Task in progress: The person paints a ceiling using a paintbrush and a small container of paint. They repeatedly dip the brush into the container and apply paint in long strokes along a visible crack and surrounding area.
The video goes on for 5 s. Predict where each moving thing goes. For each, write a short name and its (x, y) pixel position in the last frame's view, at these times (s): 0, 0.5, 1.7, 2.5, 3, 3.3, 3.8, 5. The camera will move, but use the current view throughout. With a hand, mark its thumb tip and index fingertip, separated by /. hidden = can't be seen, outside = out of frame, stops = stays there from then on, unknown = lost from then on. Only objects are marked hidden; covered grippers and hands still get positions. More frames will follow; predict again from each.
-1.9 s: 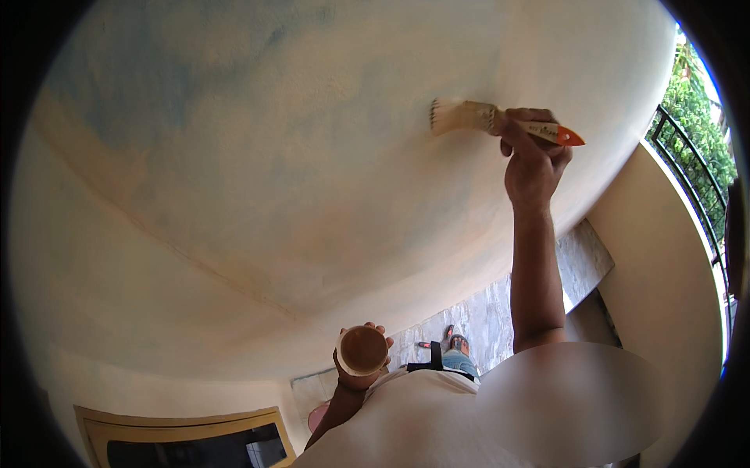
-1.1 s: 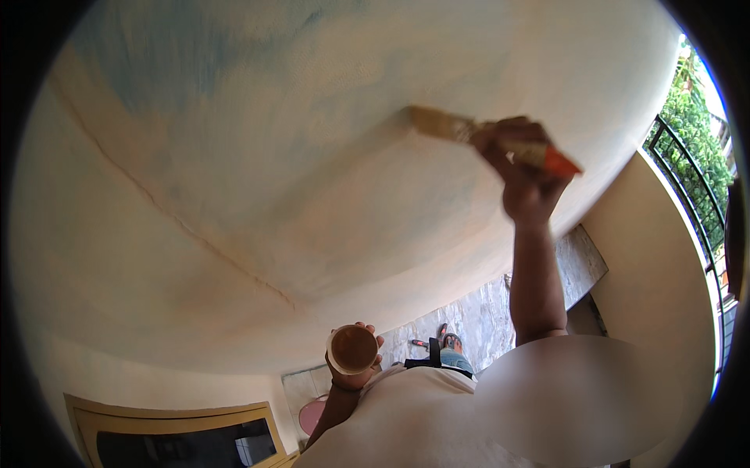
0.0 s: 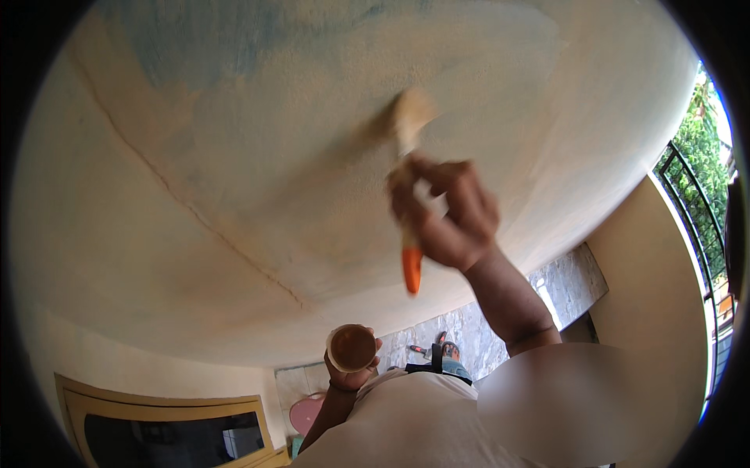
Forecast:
wooden paintbrush with orange-tipped handle: (408, 173) (562, 88) (399, 96) (536, 55) (344, 88) (383, 23) (437, 118) (601, 46)
right hand: (387, 182)/(396, 180) (543, 82)/(560, 84) (388, 101)/(389, 92) (538, 46)/(537, 43) (344, 84)/(339, 90) (379, 20)/(375, 9) (425, 115)/(422, 111) (583, 38)/(595, 37)

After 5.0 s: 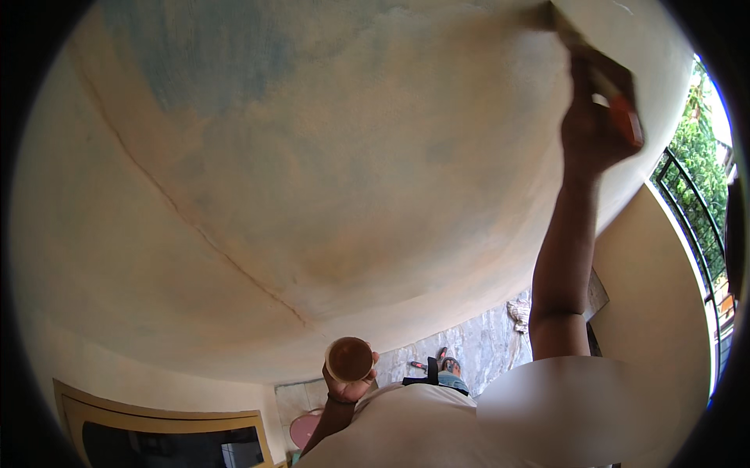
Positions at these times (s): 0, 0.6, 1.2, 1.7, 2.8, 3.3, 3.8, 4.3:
wooden paintbrush with orange-tipped handle: (586, 58) (546, 109) (560, 169) (590, 160) (511, 221) (509, 110) (566, 50) (438, 252)
small cup of beige paint: (349, 360) (349, 363) (348, 366) (347, 364) (347, 358) (360, 356) (362, 351) (352, 365)
left hand: (330, 353)/(356, 342) (329, 357)/(354, 345) (327, 357)/(353, 345) (328, 355)/(354, 343) (328, 352)/(352, 342) (341, 348)/(366, 339) (344, 340)/(366, 331) (335, 358)/(357, 348)
right hand: (568, 53)/(580, 50) (529, 107)/(543, 103) (549, 165)/(558, 165) (586, 162)/(593, 160) (504, 228)/(509, 229) (507, 124)/(505, 116) (555, 53)/(556, 44) (432, 259)/(436, 258)

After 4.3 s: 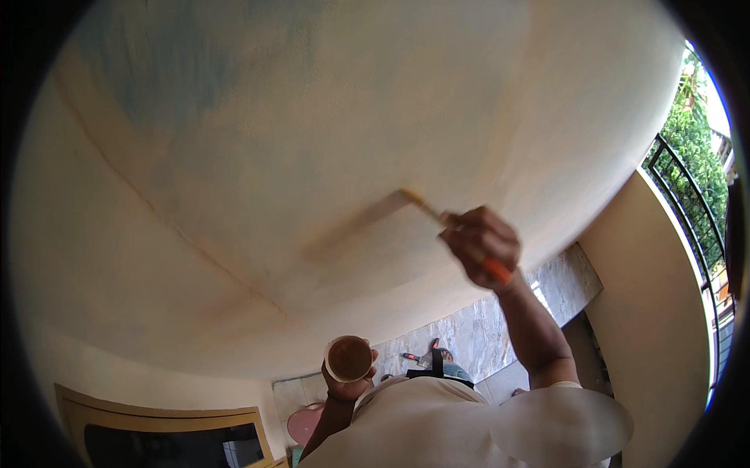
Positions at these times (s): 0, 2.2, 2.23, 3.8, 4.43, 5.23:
wooden paintbrush with orange-tipped handle: (450, 227) (353, 330) (353, 330) (353, 345) (367, 342) (368, 345)
small cup of beige paint: (348, 359) (305, 390) (305, 390) (386, 394) (400, 378) (396, 381)
left hand: (329, 352)/(354, 340) (283, 399)/(294, 378) (283, 399)/(294, 378) (357, 410)/(362, 394) (367, 397)/(376, 381) (364, 393)/(373, 379)
right hand: (442, 236)/(448, 234) (355, 337)/(346, 327) (355, 338)/(346, 328) (355, 351)/(350, 341) (368, 343)/(361, 341) (370, 348)/(363, 341)

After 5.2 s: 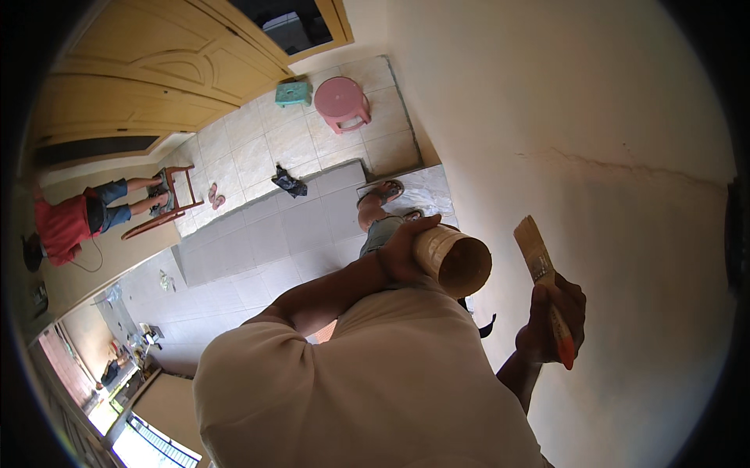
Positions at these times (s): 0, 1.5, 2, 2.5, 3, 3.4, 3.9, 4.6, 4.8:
wooden paintbrush with orange-tipped handle: (546, 287) (504, 366) (489, 378) (491, 380) (492, 380) stops
small cup of beige paint: (455, 261) (478, 197) (511, 245) (508, 237) (507, 231) stops
left hand: (438, 215)/(458, 231) (491, 216)/(482, 233) (509, 259)/(504, 273) (508, 252)/(502, 267) (507, 247)/(494, 261) (504, 252)/(491, 264) (505, 250)/(492, 263) (507, 244)/(496, 261) (507, 244)/(497, 262)
right hand: (538, 285)/(553, 284) (507, 351)/(517, 372) (494, 365)/(498, 385) (496, 369)/(499, 386) (496, 367)/(501, 388) (496, 371)/(499, 386) stops

